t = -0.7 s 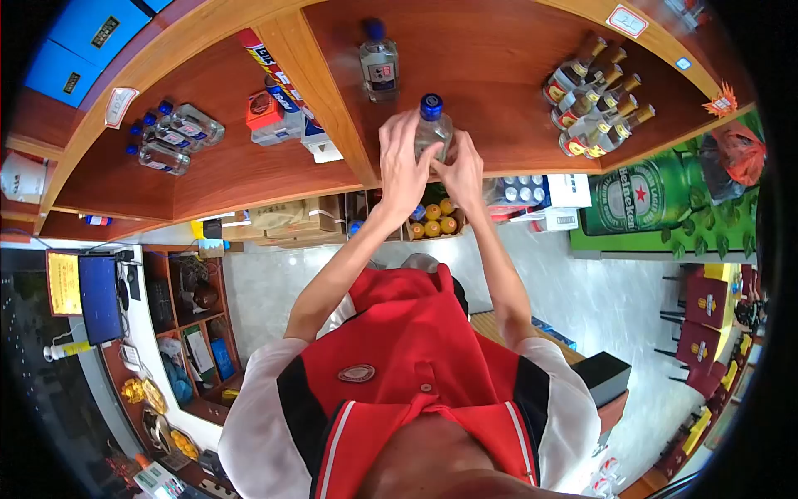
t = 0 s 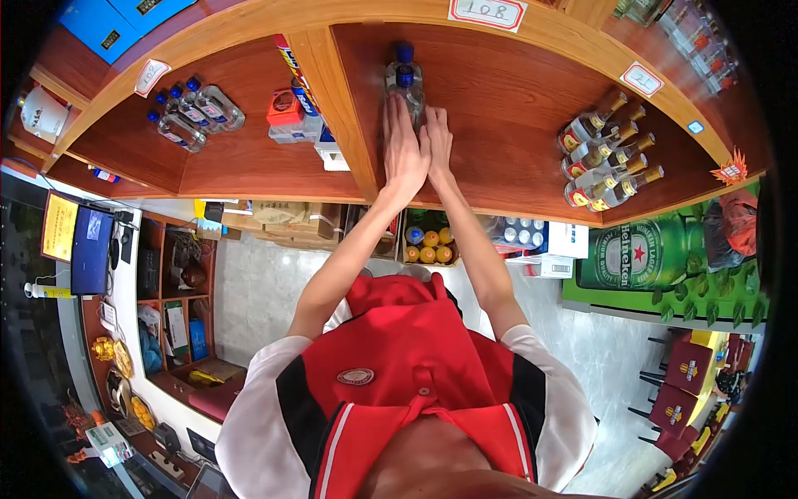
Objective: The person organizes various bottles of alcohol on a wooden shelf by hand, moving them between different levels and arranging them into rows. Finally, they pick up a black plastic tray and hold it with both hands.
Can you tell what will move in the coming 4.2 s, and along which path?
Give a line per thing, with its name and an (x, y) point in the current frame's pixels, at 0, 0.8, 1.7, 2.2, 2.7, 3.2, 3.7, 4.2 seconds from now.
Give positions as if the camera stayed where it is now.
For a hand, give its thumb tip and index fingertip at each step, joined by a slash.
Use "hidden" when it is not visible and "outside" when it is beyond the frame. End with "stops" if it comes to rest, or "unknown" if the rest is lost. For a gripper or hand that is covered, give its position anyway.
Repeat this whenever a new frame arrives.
black plastic tray: hidden hidden hidden (347, 300) (252, 273) (244, 273) (251, 277) (242, 302)
left hand: (422, 130)/(398, 96) (419, 227)/(420, 209) (278, 295)/(281, 290) (273, 279)/(279, 274) (239, 286)/(248, 241) (233, 290)/(228, 244) (229, 292)/(231, 255) (217, 309)/(257, 274)
right hand: (417, 125)/(424, 106) (450, 329)/(454, 330) (369, 372)/(378, 362) (345, 279)/(346, 295) (275, 247)/(264, 257) (257, 301)/(264, 253) (267, 287)/(274, 246) (265, 272)/(268, 241)

